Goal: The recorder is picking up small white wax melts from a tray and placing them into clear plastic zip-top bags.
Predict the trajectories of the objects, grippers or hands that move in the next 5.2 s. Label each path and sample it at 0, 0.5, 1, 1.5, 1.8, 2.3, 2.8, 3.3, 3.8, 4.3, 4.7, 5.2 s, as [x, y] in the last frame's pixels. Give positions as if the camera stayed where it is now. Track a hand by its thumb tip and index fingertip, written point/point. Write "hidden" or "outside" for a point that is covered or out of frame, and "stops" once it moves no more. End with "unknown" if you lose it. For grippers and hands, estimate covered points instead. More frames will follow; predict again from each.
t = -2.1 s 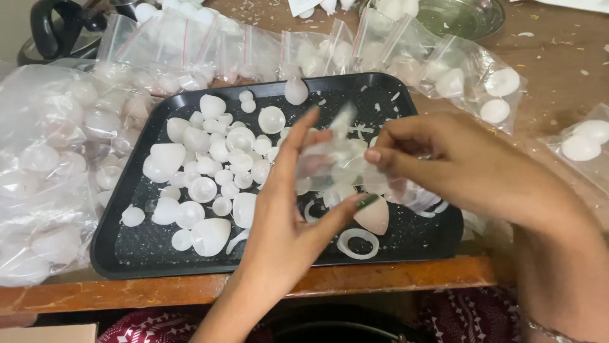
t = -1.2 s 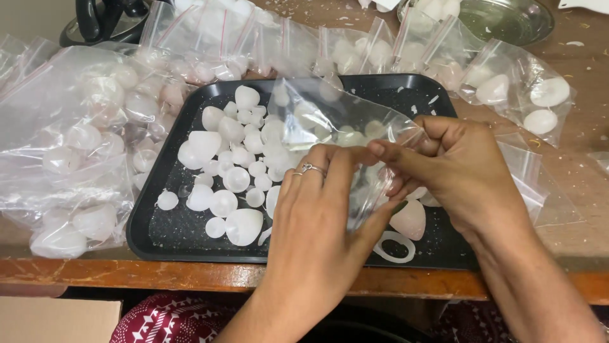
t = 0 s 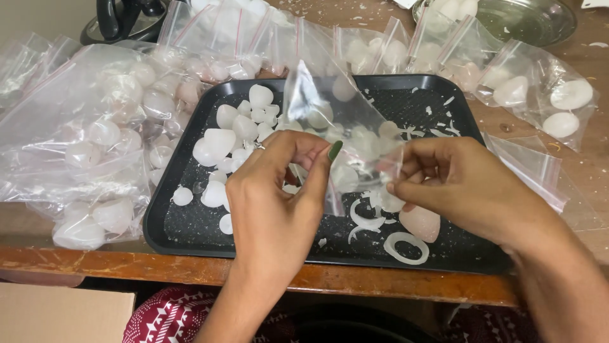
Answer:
clear zip-top bag: [338, 138] [329, 142] [329, 141] [303, 153] [291, 152] [354, 172] [331, 184] [329, 181] [333, 179] [385, 177] [367, 184] [376, 193]
white cone-shaped wax melt: hidden hidden hidden hidden [368, 179] [356, 157] [341, 173] [325, 189] [308, 207] [319, 220] [328, 229] [332, 233]
white rounded wax melt: hidden hidden hidden hidden hidden hidden [407, 166] [328, 161] [343, 208] [352, 220] [358, 228] [359, 230]
left hand: [323, 156]/[320, 152] [303, 143]/[300, 140] [316, 186]/[316, 141] [268, 167]/[283, 123] [259, 170]/[283, 108] [331, 188]/[350, 107] [305, 177]/[321, 167] [305, 169]/[329, 128] [280, 158]/[311, 134] [301, 171]/[292, 151] [342, 154]/[330, 160] [348, 160]/[351, 148]
right hand: [392, 199]/[394, 191] [352, 200]/[341, 176] [349, 229]/[340, 205] [337, 184]/[327, 146] [350, 196]/[342, 160] [384, 170]/[385, 129] [400, 181]/[408, 160] [345, 167]/[345, 138] [393, 184]/[393, 162] [455, 145]/[446, 120] [393, 156]/[376, 111] [375, 156]/[372, 136]

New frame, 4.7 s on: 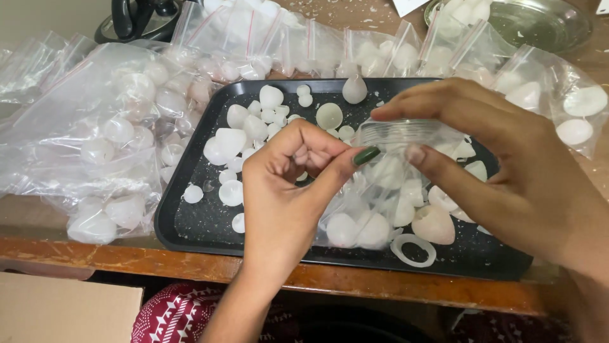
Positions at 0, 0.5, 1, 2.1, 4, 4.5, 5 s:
clear zip-top bag: [381, 186] [390, 195] [386, 199] [377, 199] [109, 119] stops
white cone-shaped wax melt: [343, 230] [347, 234] [347, 243] [337, 232] hidden hidden hidden
left hand: [358, 155]/[346, 161] [364, 161]/[367, 149] [361, 159]/[362, 152] [355, 170]/[347, 162] [13, 90]/outside [163, 95]/[88, 61] [438, 170]/[400, 84]
right hand: [410, 158]/[394, 113] [392, 157]/[389, 137] [394, 149]/[392, 138] [398, 175]/[402, 165] unknown

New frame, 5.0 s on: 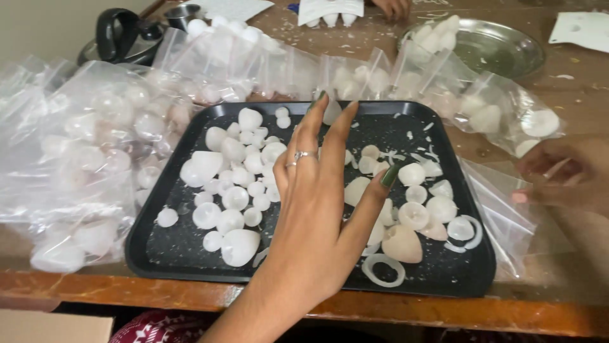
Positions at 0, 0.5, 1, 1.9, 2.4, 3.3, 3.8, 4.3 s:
clear zip-top bag: [495, 210] [532, 202] [536, 136] [306, 171] [312, 151] [271, 177] [227, 167] [243, 195]
large white cone wax melt: [359, 191] [359, 191] [359, 191] hidden hidden hidden hidden [354, 151]
left hand: [379, 182]/[343, 109] [378, 203]/[366, 143] [406, 203]/[388, 141] [318, 167]/[274, 102] [331, 192]/[279, 101] [315, 211]/[333, 187] [257, 200]/[281, 157] [281, 204]/[296, 161]
right hand: [516, 194]/[528, 169] [535, 184]/[536, 192] outside/[585, 104] [316, 227]/[329, 171] [348, 201]/[337, 189] [351, 213]/[330, 168] [340, 217]/[313, 171] [337, 193]/[345, 139]

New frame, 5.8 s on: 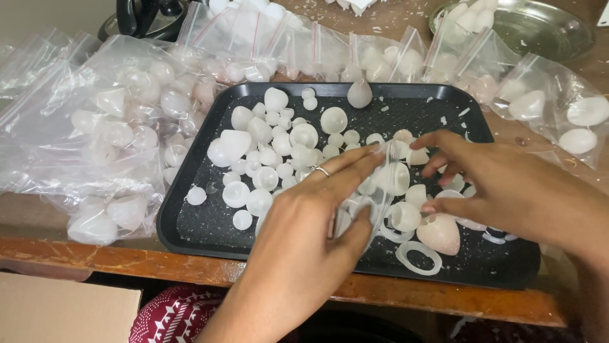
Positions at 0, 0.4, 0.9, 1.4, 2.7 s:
clear zip-top bag: [357, 195] [355, 196] [334, 192] [366, 186] [375, 209]
large white cone wax melt: hidden hidden [325, 216] [342, 221] [322, 237]
off-white cone wax melt: hidden [435, 135] [407, 167] [373, 206] [357, 241]
left hand: [352, 218]/[371, 154] [364, 221]/[375, 143] [317, 204]/[352, 135] [344, 190]/[346, 154] [328, 173]/[331, 161]
right hand: [424, 205]/[425, 160] [435, 173]/[447, 126] [373, 230]/[358, 186] [406, 173]/[410, 149] [412, 192]/[414, 175]

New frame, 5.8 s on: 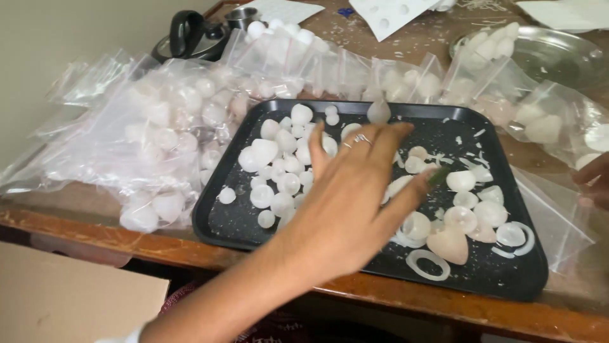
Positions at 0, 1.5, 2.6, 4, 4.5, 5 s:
clear zip-top bag: [552, 214] [478, 193] [361, 169] [362, 168] [358, 169] [331, 150]
left hand: [422, 168]/[398, 125] [405, 196]/[386, 134] [401, 187]/[386, 182] [375, 181]/[385, 177] [353, 175]/[352, 173] [361, 203]/[357, 154]
right hand: [568, 208]/[574, 201] [510, 144]/[515, 146] [409, 211]/[410, 201] [391, 191]/[389, 199] [400, 186]/[409, 189] [370, 214]/[380, 171]

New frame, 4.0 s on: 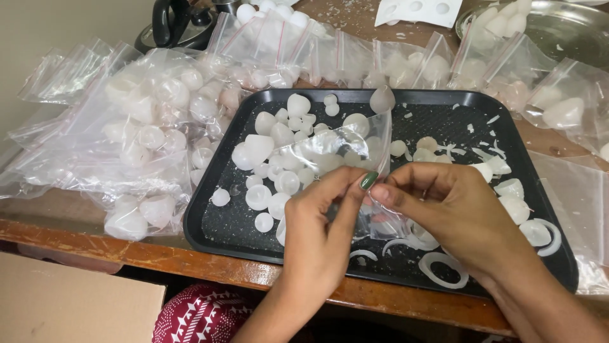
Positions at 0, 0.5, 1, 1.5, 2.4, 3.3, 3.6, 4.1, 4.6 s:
clear zip-top bag: [347, 167] [343, 168] [309, 148] [307, 152] [284, 164] [298, 167] [331, 202] [349, 204] [362, 211]
bunch of small white wax melts: hidden hidden hidden hidden [375, 155] [366, 144] [390, 178] [406, 190] [391, 203]
left hand: [361, 184]/[372, 178] [335, 178]/[333, 175] [343, 212]/[336, 156] [298, 204]/[314, 192] [320, 187]/[327, 148] [334, 191]/[330, 140] [389, 236]/[386, 190] [409, 239]/[394, 169] [402, 233]/[391, 168]
right hand: [380, 194]/[378, 201] [390, 186]/[401, 189] [356, 221]/[367, 171] [360, 206]/[366, 170] [360, 183]/[349, 164] [351, 168]/[350, 140] [369, 204]/[365, 167] [406, 219]/[391, 184] [409, 185]/[400, 176]

